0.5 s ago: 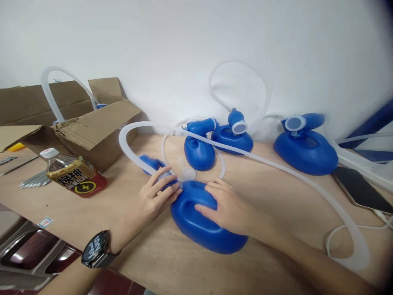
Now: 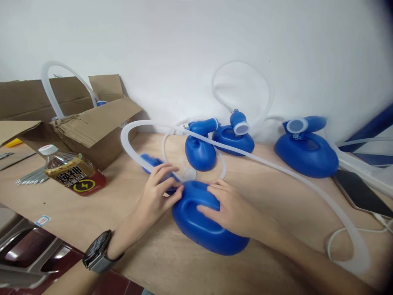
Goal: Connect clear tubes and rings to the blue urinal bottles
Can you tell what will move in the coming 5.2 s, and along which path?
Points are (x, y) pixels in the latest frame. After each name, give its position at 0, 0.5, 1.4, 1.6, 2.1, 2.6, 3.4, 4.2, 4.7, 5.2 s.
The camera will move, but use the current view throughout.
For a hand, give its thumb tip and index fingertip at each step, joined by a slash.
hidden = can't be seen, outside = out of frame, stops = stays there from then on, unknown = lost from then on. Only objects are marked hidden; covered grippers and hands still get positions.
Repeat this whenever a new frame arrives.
blue urinal bottle: (209, 219) (211, 218) (214, 215) (214, 216) (214, 217) (214, 216) (230, 216) stops
clear corrugated tube: (276, 166) (286, 168) (282, 172) (285, 175) (287, 178) (287, 177) (282, 177) (252, 162) (257, 160) (274, 177)
translucent tube cap with strap: (170, 182) (166, 181) (171, 184) (168, 186) (166, 188) (166, 187) (168, 177) (186, 178) (181, 190) (181, 190)
blue funnel cup with handle: (150, 163) (150, 163) (150, 163) (150, 163) (150, 163) (150, 163) (150, 163) (150, 163) (124, 157) (85, 149)
metal wire clamp ring: hidden hidden hidden hidden hidden hidden (266, 224) (265, 165) (297, 174) hidden
left hand: (182, 185)/(180, 188) (164, 191)/(155, 178) (177, 173)/(171, 181) (169, 174)/(178, 172) (175, 172)/(181, 173) (170, 171)/(177, 167) (174, 176)/(176, 167) (179, 195)/(181, 167) unknown
right hand: (198, 206)/(204, 203) (199, 205)/(202, 201) (203, 202)/(204, 192) (203, 203)/(206, 190) (204, 204)/(206, 185) (204, 203)/(206, 186) (321, 272)/(308, 234) (296, 173)/(274, 154) (329, 174)/(285, 163) (337, 157)/(304, 146)

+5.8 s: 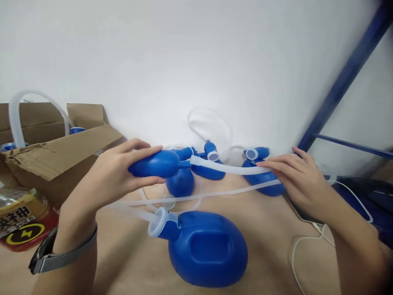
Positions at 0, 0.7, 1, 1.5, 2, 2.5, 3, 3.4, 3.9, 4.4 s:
clear corrugated tube: (236, 191) (230, 187) (230, 186) (231, 188) (229, 188) (228, 188) (227, 189) (275, 183) (268, 166) (265, 168)
blue funnel cup with handle: (155, 165) (158, 166) (159, 162) (158, 164) (153, 163) (153, 165) (158, 166) (168, 171) (179, 176) (193, 182)
metal wire clamp ring: hidden hidden hidden (272, 170) (263, 176) (258, 179) (242, 179) (221, 178) hidden hidden
left hand: (164, 180)/(161, 149) (166, 180)/(164, 155) (168, 176)/(168, 151) (165, 177)/(167, 151) (161, 174)/(163, 151) (159, 176)/(163, 152) (165, 180)/(169, 153) (174, 188)/(178, 157) unknown
right hand: (278, 172)/(256, 167) (273, 171)/(254, 165) (273, 169)/(256, 161) (266, 172)/(265, 166) (253, 177)/(242, 167) (258, 184)/(246, 166) (233, 184)/(239, 176) (211, 179)/(206, 171) (228, 162)/(230, 192) (232, 158)/(234, 192)

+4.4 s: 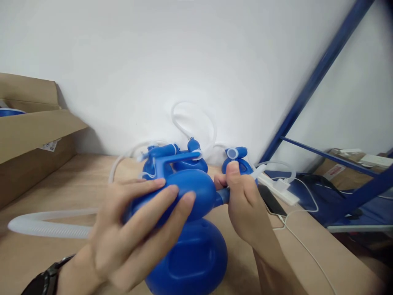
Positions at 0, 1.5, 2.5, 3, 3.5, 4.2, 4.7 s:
clear corrugated tube: (259, 172) (254, 164) (334, 196) (326, 184) (312, 180) (318, 183) (291, 159)
blue funnel cup with handle: (178, 197) (164, 189) (144, 176) (147, 176) (149, 176) (152, 176) (156, 171)
left hand: (171, 213)/(193, 197) (174, 200)/(178, 174) (160, 192)/(151, 150) (163, 193)/(157, 149) (165, 195)/(162, 149) (163, 191)/(160, 150) (159, 183)/(159, 157)
right hand: (224, 159)/(223, 198) (201, 192)/(194, 189) (199, 174)/(183, 183) (201, 176)/(188, 158) (198, 178)/(189, 192) (192, 176)/(188, 193) (192, 178)/(192, 198)

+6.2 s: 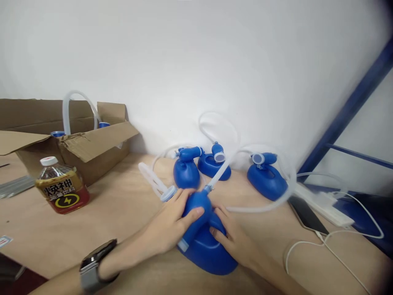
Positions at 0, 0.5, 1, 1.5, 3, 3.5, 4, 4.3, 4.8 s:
blue urinal bottle: (209, 244) (216, 231) (95, 137) (122, 157) (130, 166) stops
clear corrugated tube: (287, 188) (331, 211) (169, 202) (165, 223) (173, 199) stops
translucent tube cap with strap: (168, 194) (181, 170) hidden hidden (148, 144) stops
blue funnel cup with handle: (196, 215) (216, 195) (139, 81) (137, 134) (129, 145) stops
metal wire clamp ring: (208, 188) (236, 167) (183, 92) (153, 135) (139, 147) stops
translucent lid with strap: hidden hidden (157, 197) hidden (222, 174) (204, 153) (174, 143) (173, 138) (195, 144)
left hand: (202, 207)/(200, 193) (180, 212)/(185, 186) (154, 193)/(99, 158) (130, 164)/(114, 154) (152, 178)/(150, 165) (198, 153)/(201, 139) (178, 144)/(176, 142) (176, 134)/(176, 135) (193, 152)/(193, 140)
right hand: (212, 226)/(204, 212) (219, 208)/(216, 198) (128, 109)/(139, 110) (118, 169)/(134, 156) (217, 166)/(218, 174) (204, 149)/(197, 152) (193, 153)/(194, 155) (196, 155)/(196, 156) (194, 141)/(197, 139)

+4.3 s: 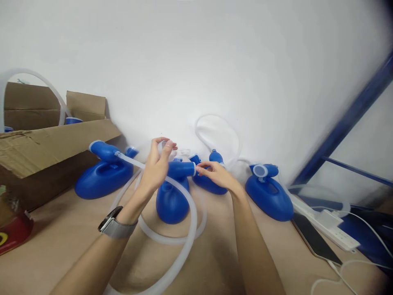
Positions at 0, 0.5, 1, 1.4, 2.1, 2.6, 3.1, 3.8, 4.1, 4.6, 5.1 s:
translucent lid with strap: (167, 150) (198, 158) (195, 168) (198, 173) (198, 176) hidden hidden (199, 175) stops
blue funnel cup with handle: (181, 170) (182, 170) (183, 170) (186, 173) (189, 176) (189, 178) (189, 178) (189, 175) stops
left hand: (171, 141)/(170, 142) (191, 165)/(191, 148) (181, 179)/(181, 161) (183, 181)/(185, 164) (184, 184)/(186, 168) (185, 186)/(186, 171) (186, 187)/(188, 170) (187, 184)/(187, 168) (184, 184)/(186, 168) stops
right hand: (194, 168)/(194, 169) (194, 152)/(196, 148) (196, 161)/(191, 156) (196, 161)/(195, 152) (194, 159)/(194, 147) (195, 168)/(190, 152) (196, 158)/(186, 156) (200, 181)/(200, 169) (196, 186)/(192, 161) (194, 186)/(189, 163) (195, 192)/(193, 188)

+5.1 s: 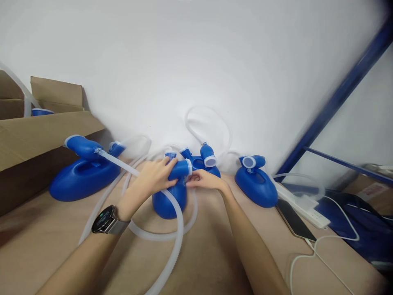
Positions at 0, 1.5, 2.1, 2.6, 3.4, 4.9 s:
right hand: (186, 186)/(184, 182) (180, 178)/(180, 175) (182, 177)/(182, 176) (178, 176)/(179, 172) (179, 178)/(180, 177) (181, 178)/(180, 174)

